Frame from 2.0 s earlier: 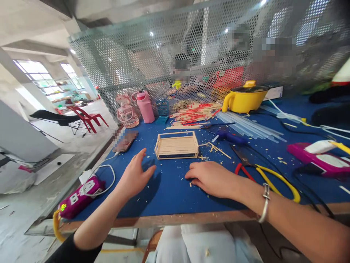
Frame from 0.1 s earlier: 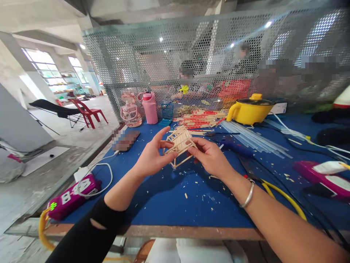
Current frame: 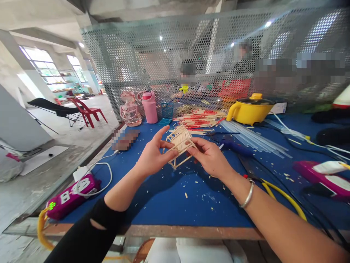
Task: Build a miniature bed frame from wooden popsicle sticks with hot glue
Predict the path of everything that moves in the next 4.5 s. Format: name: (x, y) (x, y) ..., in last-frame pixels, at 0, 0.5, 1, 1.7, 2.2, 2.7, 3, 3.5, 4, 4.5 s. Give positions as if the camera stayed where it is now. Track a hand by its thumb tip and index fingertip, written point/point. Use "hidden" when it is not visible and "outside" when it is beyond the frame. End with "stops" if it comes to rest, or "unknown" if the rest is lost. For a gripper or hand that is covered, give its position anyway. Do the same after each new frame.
miniature wooden stick bed frame: (180, 145) (180, 145) (179, 144) (169, 130) (164, 129) (168, 130) (173, 138) (187, 141) (183, 150) (187, 143)
left hand: (179, 151)/(169, 126) (179, 152)/(166, 124) (173, 144)/(162, 123) (169, 142)/(164, 131) (167, 141)/(156, 135) (168, 142)/(157, 135) (173, 146)/(166, 136) (180, 159)/(176, 138) (156, 134)/(161, 134) (152, 133)/(169, 139)
right hand: (187, 147)/(183, 144) (186, 149)/(182, 144) (187, 148)/(183, 145) (193, 155)/(184, 156) (200, 154)/(188, 149) (186, 165)/(183, 151) (199, 135)/(195, 136) (190, 151)/(186, 138) (189, 152)/(188, 140) (192, 148)/(192, 134)

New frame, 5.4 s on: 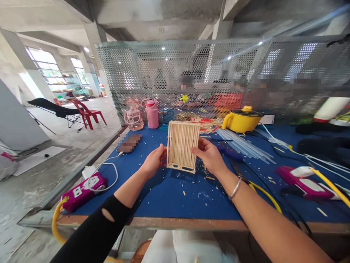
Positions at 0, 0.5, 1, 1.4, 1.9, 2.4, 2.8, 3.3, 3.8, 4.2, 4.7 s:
miniature wooden stick bed frame: (183, 146) (187, 148) (197, 137) (191, 139) (203, 133) (198, 135) (195, 135) (209, 129) (202, 132) (200, 141) (210, 130)
left hand: (165, 144)/(171, 152) (180, 162)/(180, 159) (110, 155)/(114, 160) (198, 167)/(195, 175) (171, 179)/(173, 187) (148, 177)/(149, 172) (190, 167)/(189, 178) (217, 223)/(228, 225) (194, 157)/(194, 165) (184, 154)/(183, 158) (206, 206)/(209, 207)
right hand: (190, 149)/(192, 141) (193, 144)/(194, 143) (201, 139)/(207, 137) (196, 150)/(204, 143) (204, 141)/(211, 137) (200, 142)/(207, 137) (197, 147)/(203, 140) (208, 139)/(215, 134) (201, 146)/(207, 139) (190, 157)/(191, 143) (198, 144)/(201, 135)

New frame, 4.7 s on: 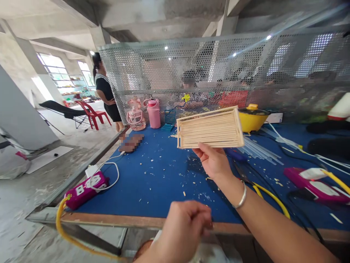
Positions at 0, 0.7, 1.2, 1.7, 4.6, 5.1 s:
miniature wooden stick bed frame: (210, 129) (204, 133) (197, 139) (184, 151) (184, 157) (184, 157)
left hand: (205, 208)/(209, 210) (185, 158)/(184, 160) (181, 160)/(181, 168) (183, 194)/(182, 195) (181, 237)/(179, 204) (160, 162)/(159, 159)
right hand: (198, 144)/(201, 135) (195, 149)/(194, 139) (190, 153)/(191, 141) (183, 151)/(185, 155) unknown

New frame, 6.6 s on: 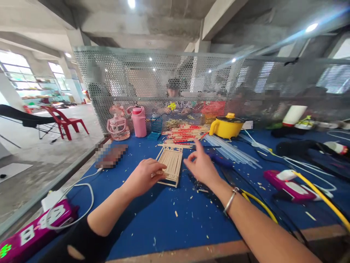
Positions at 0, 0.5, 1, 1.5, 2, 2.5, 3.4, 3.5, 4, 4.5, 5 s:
miniature wooden stick bed frame: (170, 164) (164, 161) (163, 164) (163, 165) (159, 143) (170, 148) (181, 144) (183, 143) (177, 145) stops
left hand: (167, 176)/(168, 170) (162, 163)/(160, 152) (156, 158)/(157, 147) (155, 159)/(153, 143) (156, 154)/(156, 150) (161, 161)/(155, 148) (167, 158)/(154, 148) (164, 157)/(153, 148) (166, 157)/(156, 151) (173, 162)/(164, 157) (178, 168)/(169, 161)
right hand: (189, 159)/(195, 139) (182, 153)/(180, 141) (174, 162)/(173, 165) (174, 162)/(173, 164) (178, 166)/(171, 159) (172, 165)/(173, 171) (175, 162)/(172, 165) (176, 162)/(172, 164) (174, 162)/(170, 164) (174, 160)/(173, 164) (173, 159)/(173, 167)

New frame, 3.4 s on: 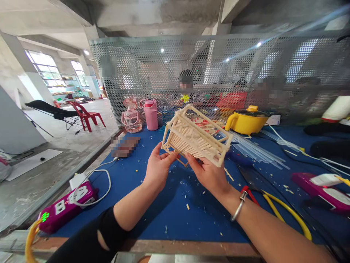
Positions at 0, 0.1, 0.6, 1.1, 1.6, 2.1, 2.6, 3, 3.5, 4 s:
miniature wooden stick bed frame: (196, 137) (197, 136) (191, 137) (191, 136) (190, 136) (194, 134) (190, 137) (191, 135) (188, 137) (188, 137)
left hand: (180, 151)/(166, 141) (177, 149)/(165, 141) (179, 150)/(168, 143) (186, 155)/(176, 150) (192, 161)/(181, 154) (181, 159)/(172, 148) (177, 151)/(167, 144) (171, 152)/(162, 145) (176, 152)/(169, 147) (177, 153)/(169, 148)

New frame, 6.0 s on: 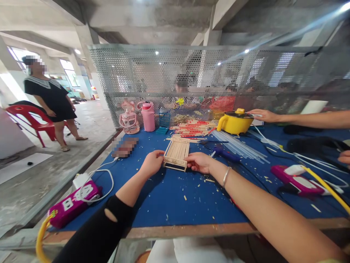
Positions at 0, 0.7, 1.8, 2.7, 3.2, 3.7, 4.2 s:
miniature wooden stick bed frame: (177, 154) (177, 155) (177, 151) (173, 153) (174, 154) (174, 150) (170, 160)
left hand: (163, 150)/(162, 149) (166, 152)/(167, 149) (181, 162)/(180, 148) (180, 154)/(181, 140) (178, 156)/(185, 137) (160, 151)/(159, 154) (181, 165)/(175, 163)
right hand: (182, 156)/(181, 157) (185, 197)/(185, 201) (190, 149)/(191, 145) (182, 145)/(179, 145) (182, 149)/(177, 150) (185, 146)/(182, 147) (187, 167)/(186, 166)

